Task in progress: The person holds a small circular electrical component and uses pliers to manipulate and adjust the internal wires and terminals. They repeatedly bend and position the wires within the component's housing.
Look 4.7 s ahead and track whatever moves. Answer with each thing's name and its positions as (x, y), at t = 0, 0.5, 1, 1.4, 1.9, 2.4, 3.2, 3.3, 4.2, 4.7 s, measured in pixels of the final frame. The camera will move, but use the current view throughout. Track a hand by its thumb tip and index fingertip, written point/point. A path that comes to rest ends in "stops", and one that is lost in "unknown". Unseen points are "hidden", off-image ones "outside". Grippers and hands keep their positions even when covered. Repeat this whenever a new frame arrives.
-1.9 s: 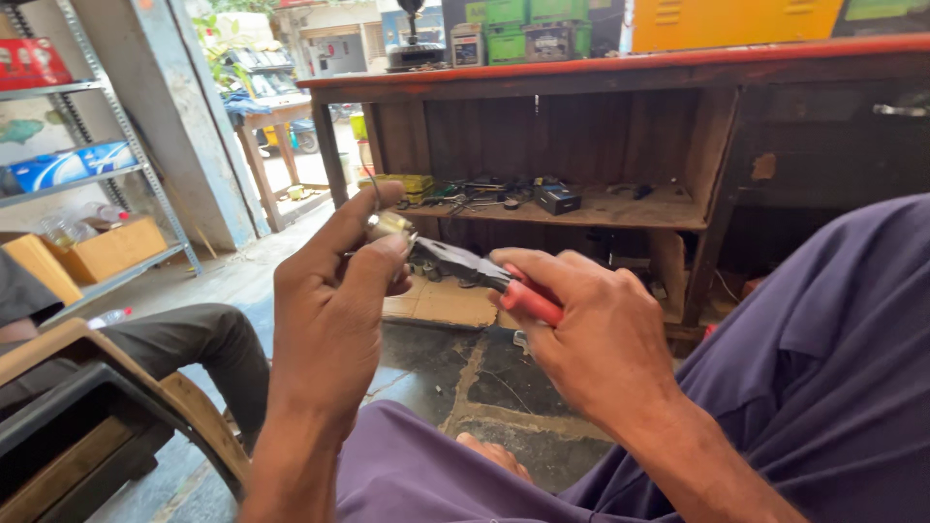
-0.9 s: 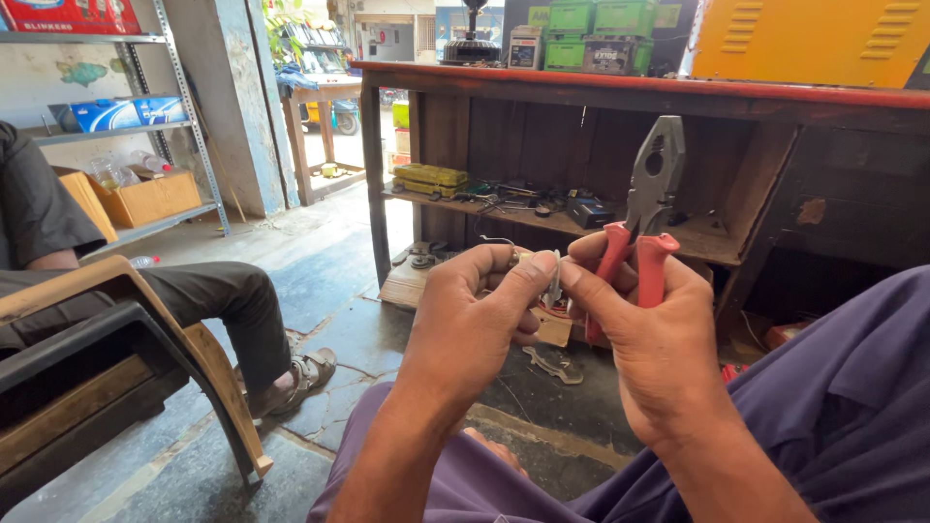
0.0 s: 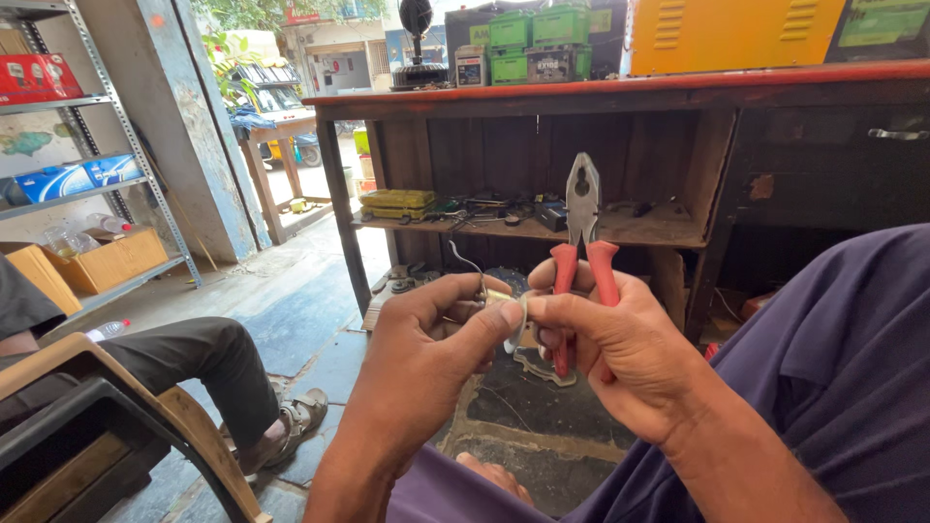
red-handled pliers: (583, 253) (588, 245) (578, 254) (587, 245) (594, 247) (593, 251) (602, 246) (602, 245) (611, 242) (609, 240)
left hand: (513, 307)/(519, 308) (514, 306)/(522, 319) (512, 310)/(511, 345) (505, 302)/(508, 345) (515, 301)/(511, 341) (518, 298)/(516, 342) (518, 288)/(522, 330) (519, 289)/(522, 331) (516, 286)/(523, 309) (523, 291)/(531, 320)
right hand: (539, 298)/(536, 281) (536, 306)/(541, 275) (533, 311)/(536, 288) (527, 313)/(532, 287) (532, 304)/(544, 292) (535, 306)/(546, 284) (537, 294)/(550, 283) (539, 297)/(551, 279) (539, 285)/(555, 278) (541, 296)/(553, 272)

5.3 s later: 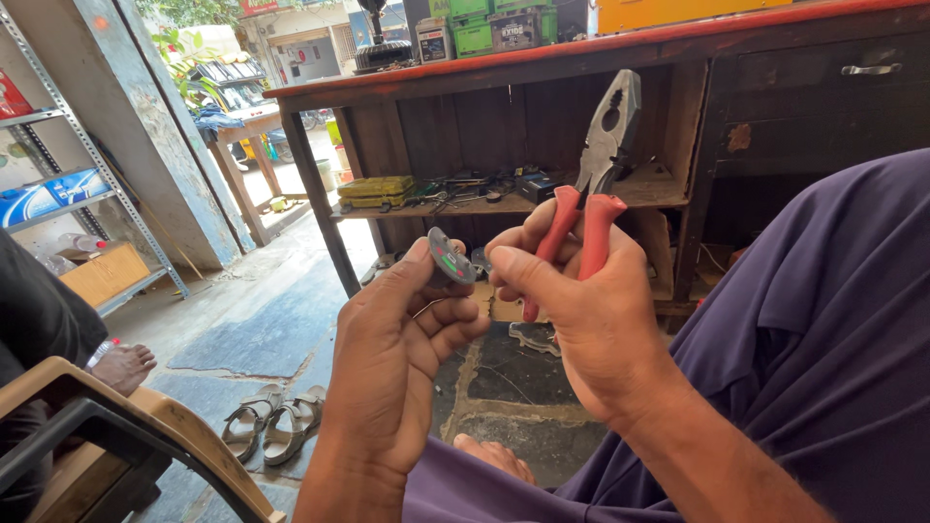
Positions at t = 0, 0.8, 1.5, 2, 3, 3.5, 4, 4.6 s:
red-handled pliers: (587, 195) (536, 213) (564, 202) (563, 201) (554, 203) (544, 211) (549, 208) (563, 198)
small round gauge with wires: (446, 260) (456, 270) (461, 268) (468, 272) (435, 273) (436, 273) (447, 261) (439, 236)
left hand: (413, 250)/(455, 258) (443, 255)/(468, 267) (444, 253)/(477, 269) (455, 256)/(490, 271) (396, 247)/(466, 309) (386, 251)/(463, 284) (391, 247)/(453, 256) (429, 243)/(460, 240)
right hand: (501, 259)/(520, 241) (481, 280)/(497, 263) (486, 279)/(509, 257) (490, 284)/(512, 256) (477, 283)/(490, 239) (458, 298)/(488, 259) (460, 285)/(488, 248) (509, 243)/(507, 253)

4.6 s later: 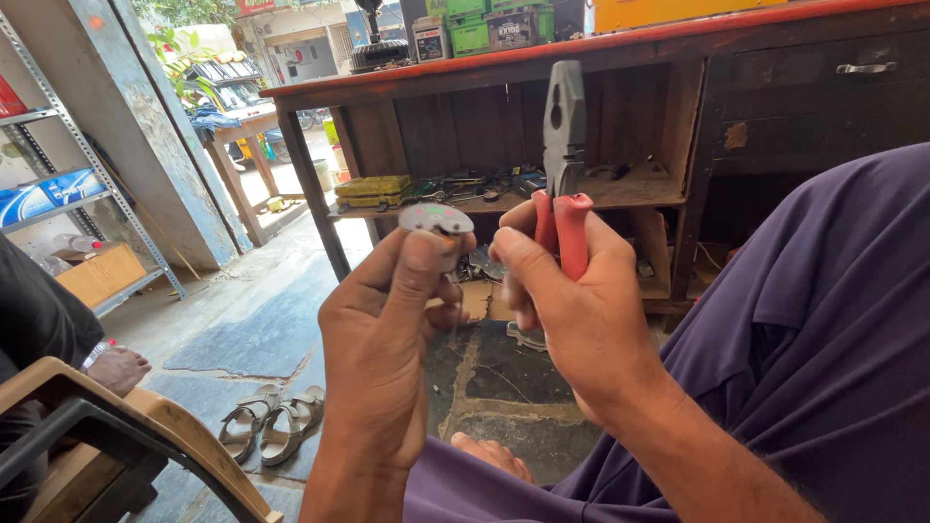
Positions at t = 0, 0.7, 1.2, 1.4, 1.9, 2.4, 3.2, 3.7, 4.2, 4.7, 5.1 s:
red-handled pliers: (559, 195) (447, 295) (400, 306) (427, 308) (435, 320) (437, 322) (442, 317) (442, 315) stops
small round gauge with wires: (436, 232) (464, 228) (400, 236) (425, 235) (463, 240) (472, 246) (470, 235) (474, 239) (466, 232) stops
left hand: (426, 239)/(457, 236) (442, 249)/(474, 218) (368, 248)/(421, 236) (399, 251)/(450, 244) (464, 266)/(469, 221) (470, 273)/(474, 228) (467, 257)/(479, 219) (476, 262)/(473, 223) (468, 255)/(467, 217) stops
right hand: (505, 239)/(504, 250) (455, 344)/(471, 269) (463, 323)/(440, 275) (488, 244)/(466, 224) (491, 246)/(491, 235) (503, 251)/(490, 250) (503, 243)/(495, 238) (508, 243)/(493, 239) (502, 240)/(494, 232) (513, 243)/(490, 221) (507, 239)/(491, 225)

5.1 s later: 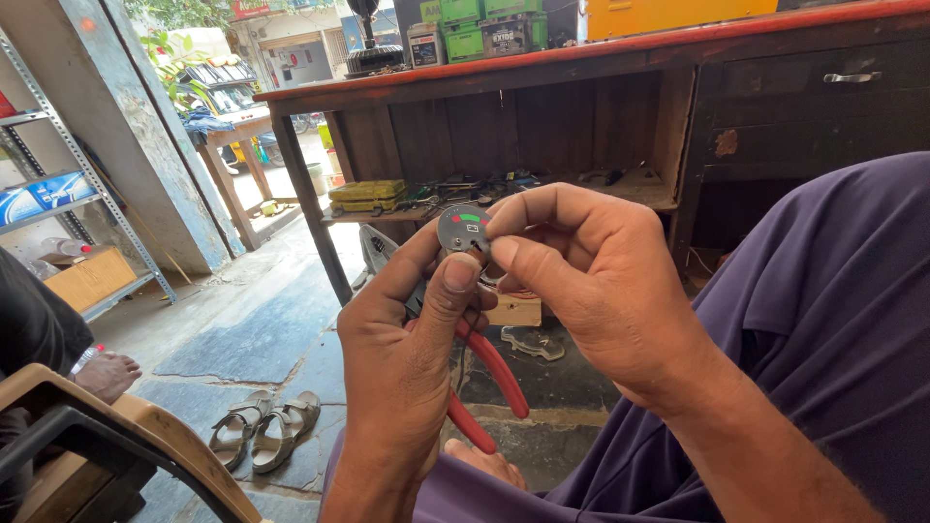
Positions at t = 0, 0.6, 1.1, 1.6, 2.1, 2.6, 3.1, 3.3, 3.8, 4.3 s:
red-handled pliers: (433, 317) (434, 319) (430, 319) (434, 320) (437, 309) (429, 308) (428, 307) (418, 305) stops
small round gauge with wires: (465, 238) (461, 236) (450, 225) (459, 225) (477, 234) (478, 241) (480, 240) (468, 238) (479, 246) (474, 242)
left hand: (469, 263)/(464, 220) (466, 259)/(464, 217) (466, 253)/(460, 218) (478, 252)/(461, 213) (506, 269)/(471, 210) (506, 279)/(475, 214) stops
right hand: (503, 246)/(487, 231) (495, 251)/(489, 227) (506, 235)/(480, 205) (498, 237)/(494, 206) (518, 225)/(503, 207) (520, 235)/(510, 237) (515, 229)/(510, 241) (507, 225)/(501, 232) (512, 234)/(506, 240) (512, 214)/(511, 229)

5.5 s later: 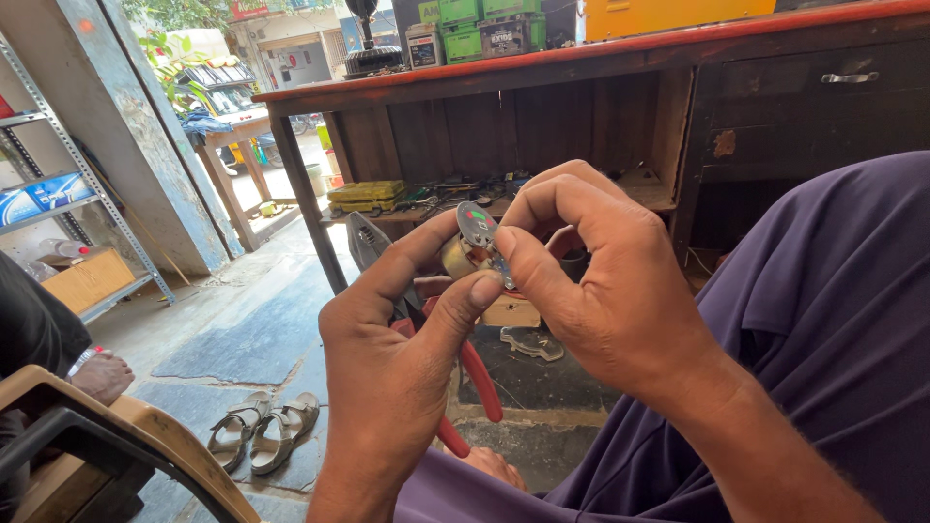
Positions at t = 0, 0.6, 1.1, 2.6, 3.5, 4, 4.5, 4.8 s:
right hand: (500, 241)/(508, 245) (510, 238)/(508, 239) (507, 222)/(513, 238) (497, 258)/(508, 213) (508, 237)/(542, 157) (505, 255)/(522, 168) (502, 261)/(510, 199) (502, 253)/(513, 200)

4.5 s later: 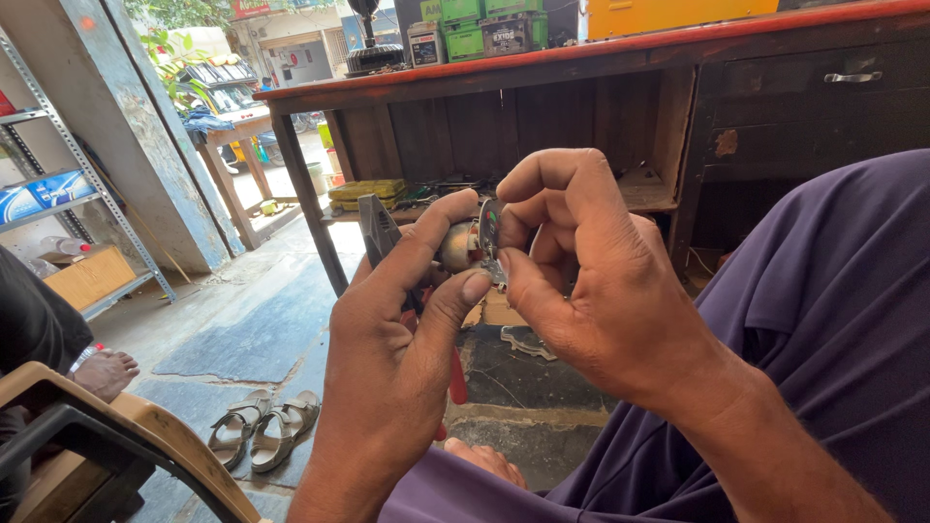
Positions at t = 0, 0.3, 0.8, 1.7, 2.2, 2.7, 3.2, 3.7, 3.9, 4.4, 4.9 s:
red-handled pliers: (414, 301) (417, 304) (416, 304) (409, 307) (410, 308) (409, 306) (412, 309) (389, 291) (390, 292) (452, 229) (549, 250)
small round gauge with wires: (474, 243) (476, 242) (473, 240) (473, 248) (477, 252) (478, 253) (477, 244) (385, 181) (386, 183) (289, 176) (383, 214)
left hand: (487, 278)/(469, 202) (488, 279)/(472, 202) (485, 279)/(466, 199) (484, 281)/(470, 200) (476, 285)/(473, 213) (478, 283)/(480, 208) (481, 277)/(468, 206) (384, 218)/(384, 178) (388, 223)/(381, 177) (313, 205)/(270, 158) (413, 239)/(370, 186)
right hand: (505, 259)/(514, 197) (506, 251)/(516, 198) (510, 263)/(530, 185) (512, 271)/(520, 196) (516, 276)/(519, 219) (522, 268)/(528, 214) (510, 251)/(527, 203) (436, 440)/(420, 280) (430, 411)/(423, 285) (488, 295)/(439, 247) (530, 204)/(487, 235)

